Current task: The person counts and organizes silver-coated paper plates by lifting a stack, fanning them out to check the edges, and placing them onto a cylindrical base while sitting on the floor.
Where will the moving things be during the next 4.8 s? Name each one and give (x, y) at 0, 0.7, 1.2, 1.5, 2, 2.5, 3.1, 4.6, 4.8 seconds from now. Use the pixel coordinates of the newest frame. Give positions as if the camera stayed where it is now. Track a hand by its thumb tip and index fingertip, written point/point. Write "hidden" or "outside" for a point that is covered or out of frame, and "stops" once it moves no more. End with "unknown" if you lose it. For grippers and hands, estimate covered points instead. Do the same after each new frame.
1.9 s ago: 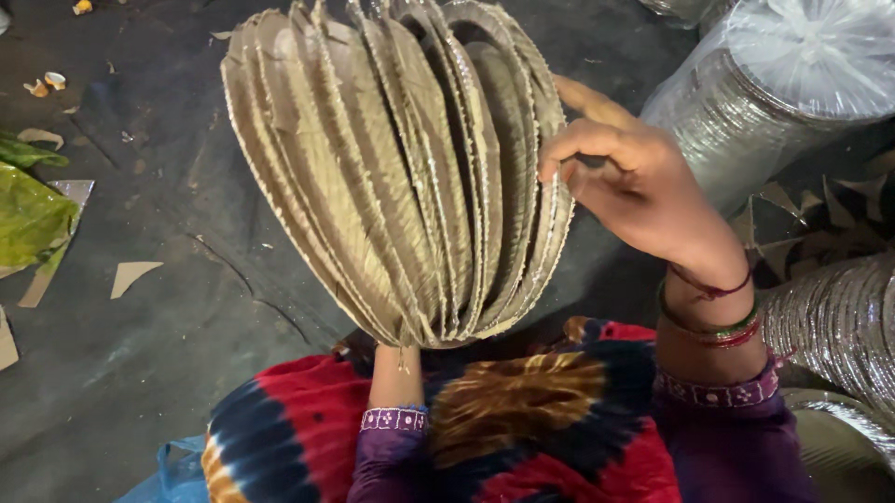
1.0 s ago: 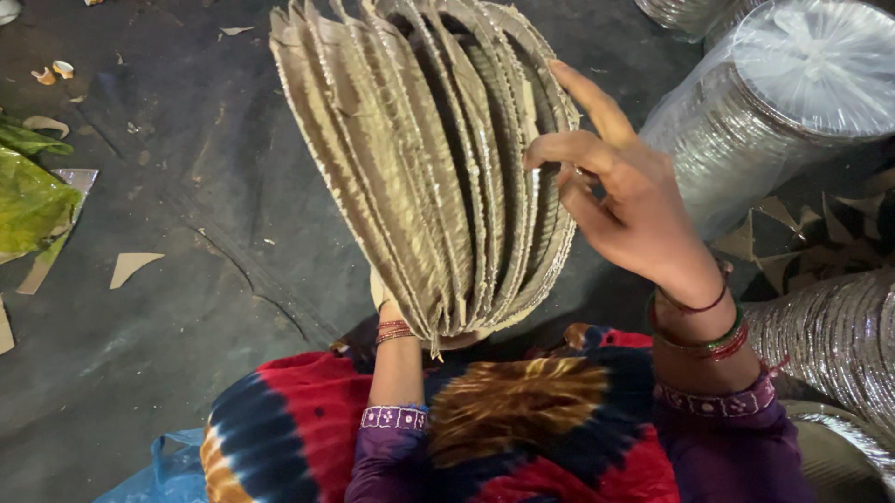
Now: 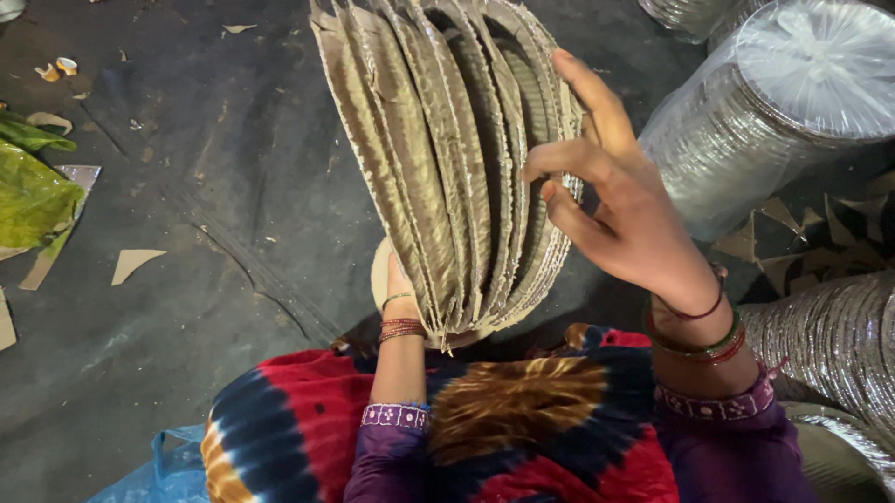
bunch of silver-coated paper plates: (456, 165) (467, 167) (470, 166) (468, 164) (464, 164) (468, 162) (467, 160) (455, 238) (457, 241)
left hand: (412, 234)/(434, 224) (423, 234)/(438, 223) (415, 229)/(424, 225) (416, 227)/(426, 233) (412, 227)/(423, 234) (412, 227)/(423, 230) (406, 225)/(413, 226) (383, 245)/(367, 237) (413, 254)/(372, 242)
right hand: (550, 188)/(526, 174) (532, 195)/(536, 139) (510, 212)/(525, 189) (519, 205)/(523, 147) (527, 209)/(480, 181) (497, 208)/(523, 187) (522, 215)/(481, 171) (529, 231)/(521, 234) (529, 243)/(522, 244)

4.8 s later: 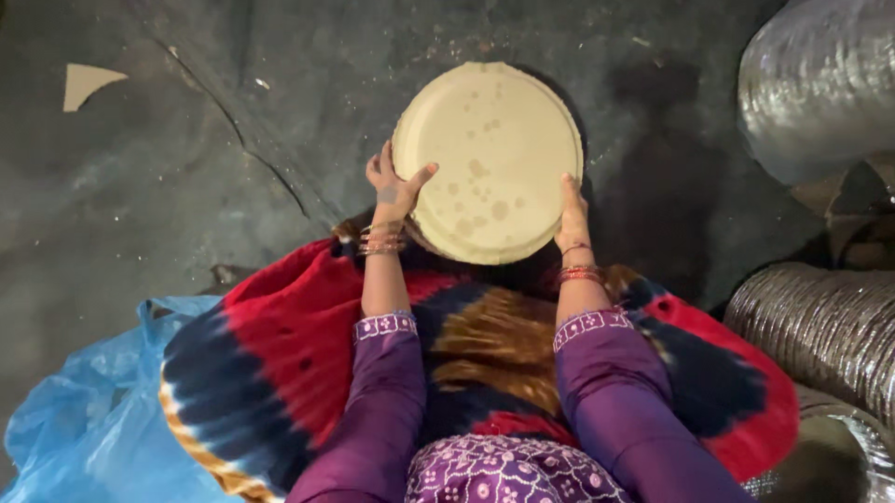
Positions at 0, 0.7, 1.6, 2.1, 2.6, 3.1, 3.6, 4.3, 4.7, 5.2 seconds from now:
bunch of silver-coated paper plates: (487, 161) (479, 163) (404, 211) stops
bunch of silver-coated paper plates: (825, 458) (825, 458) (825, 458) (770, 448) (818, 479) (765, 62) (371, 16) (413, 59) (486, 88) (527, 106)
left hand: (433, 168)/(386, 144) (407, 159)/(387, 153) (481, 178)/(468, 136) (472, 182)/(461, 131) (503, 169)/(492, 130) (577, 194)/(572, 137) (388, 123)/(422, 99) (409, 122)/(447, 103) (432, 147)/(469, 139) (446, 164)/(478, 161)
right hand: (568, 175)/(558, 173) (542, 179)/(557, 178) (863, 415)/outside outside/(788, 492) outside (830, 336)/(873, 294) (434, 224)/(473, 69) (493, 207)/(483, 162) (531, 261)/(569, 222) (545, 286)/(583, 264)

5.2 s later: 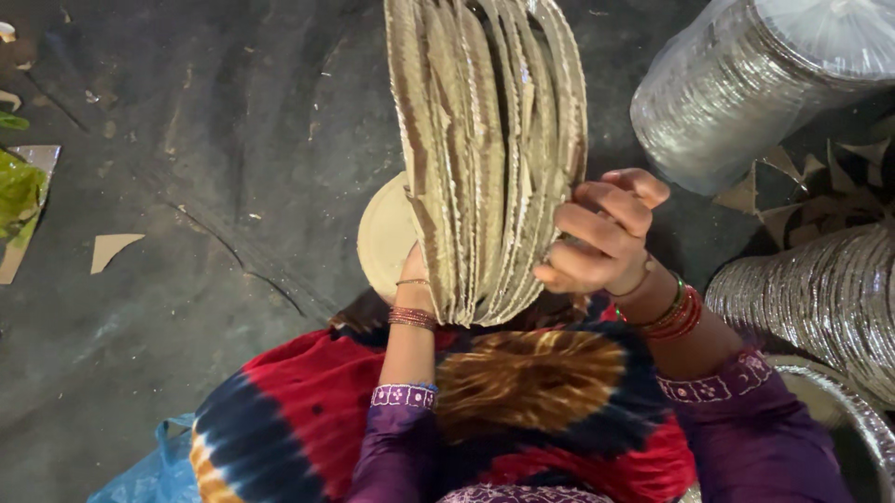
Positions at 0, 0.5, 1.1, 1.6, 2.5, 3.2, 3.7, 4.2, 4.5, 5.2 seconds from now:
bunch of silver-coated paper plates: (489, 154) (491, 148) (456, 151) (542, 168) (535, 165) (530, 164) (531, 163) (519, 173) (464, 177) (437, 174)
left hand: (437, 217)/(464, 210) (448, 214)/(466, 206) (425, 215)/(448, 205) (491, 222)/(510, 218) (464, 217)/(482, 228) (461, 216)/(483, 225) (460, 215)/(475, 229) (450, 224)/(464, 234) (377, 229)/(387, 237) (274, 228)/(306, 188)
right hand: (531, 269)/(556, 247) (667, 232)/(654, 250) (558, 258)/(537, 223) (587, 276)/(600, 231) (570, 275)/(576, 244) (567, 273)/(565, 244) (569, 271)/(552, 232) (538, 319)/(530, 235) (515, 315)/(473, 253) (537, 142)/(542, 112)

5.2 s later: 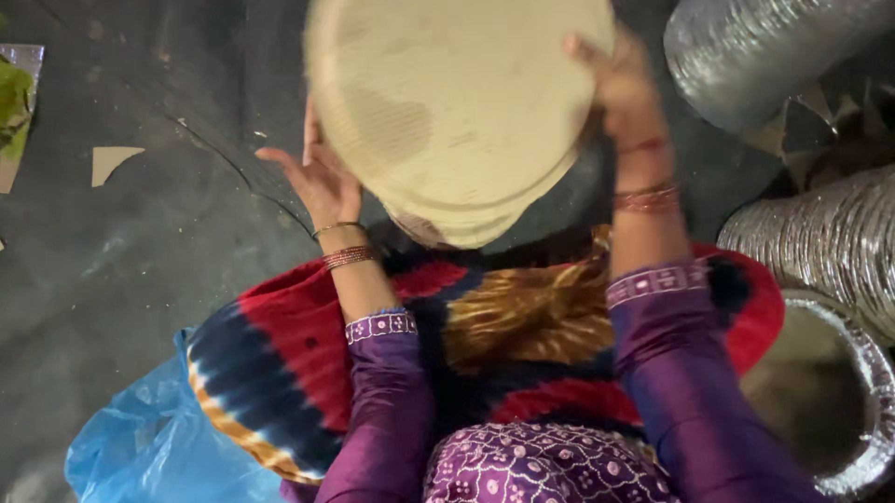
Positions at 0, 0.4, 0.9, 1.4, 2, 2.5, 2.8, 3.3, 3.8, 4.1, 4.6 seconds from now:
bunch of silver-coated paper plates: (459, 91) (460, 137) (458, 133) (483, 136) (392, 115) stops
bunch of silver-coated paper plates: (797, 394) (797, 394) (797, 394) (797, 394) (781, 345) (812, 377) (774, 293) outside (496, 55) (501, 55) (534, 67)
left hand: (277, 142)/(311, 100) (401, 145)/(370, 132) (399, 151)/(364, 137) (455, 162)/(435, 124) (472, 147)/(449, 120) (469, 158)/(457, 127) (519, 147)/(511, 126) (449, 73)/(490, 49) (442, 118)/(462, 126) (443, 117)/(472, 123) (451, 122)/(465, 141)
right hand: (575, 59)/(585, 22) (532, 141)/(538, 131) (523, 140)/(551, 127) (540, 117)/(573, 91) (826, 420)/(823, 421) (865, 442)/(876, 443) unknown

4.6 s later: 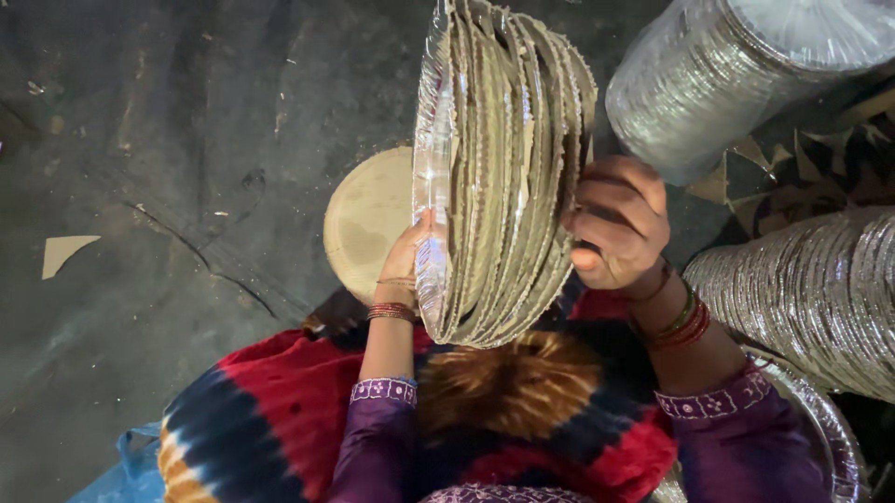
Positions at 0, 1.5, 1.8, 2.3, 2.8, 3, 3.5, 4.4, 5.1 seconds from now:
bunch of silver-coated paper plates: (499, 170) (507, 182) (508, 184) (511, 190) (511, 196) (514, 196) (528, 195) (434, 163) (420, 199)
left hand: (425, 209)/(440, 226) (422, 211)/(434, 223) (424, 212)/(436, 219) (426, 214)/(438, 226) (426, 214)/(438, 226) (426, 213)/(437, 229) (396, 205)/(402, 185) (355, 186)/(337, 186) (363, 206)/(327, 211)
right hand: (568, 257)/(570, 215) (591, 262)/(595, 226) (588, 270)/(578, 228) (578, 278)/(578, 239) (582, 283)/(564, 238) (585, 278)/(575, 241) (656, 248)/(621, 182) (517, 166)/(513, 156) (479, 188)/(503, 173)

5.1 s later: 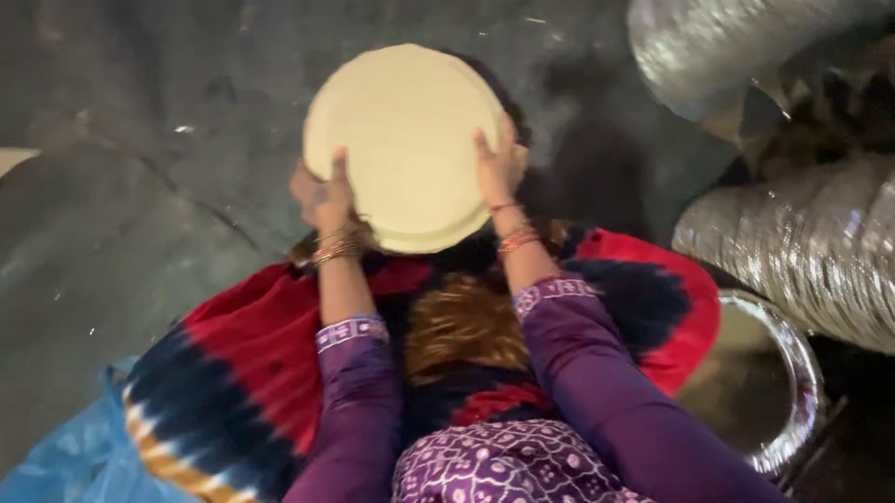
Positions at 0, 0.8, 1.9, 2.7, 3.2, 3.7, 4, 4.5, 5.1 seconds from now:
bunch of silver-coated paper plates: (408, 147) (359, 122) stops
bunch of silver-coated paper plates: (741, 384) (749, 352) (728, 299) (325, 72) (264, 111) (342, 113) (361, 115) (420, 116) (440, 116)
left hand: (344, 157)/(303, 162) (395, 106)/(366, 80) (449, 132)/(446, 90) (313, 149)/(368, 135) (334, 168)/(387, 151) (347, 165)/(396, 150) (352, 163)/(400, 149) (364, 169)/(409, 153) (373, 175)/(413, 158)
right hand: (474, 138)/(501, 121) (722, 401)/(738, 390) (613, 301)/(624, 288) (450, 275)/(512, 143) (515, 207)/(522, 100) (493, 278)/(479, 216) (516, 284)/(511, 221) (527, 256)/(545, 219) (543, 284)/(571, 259)

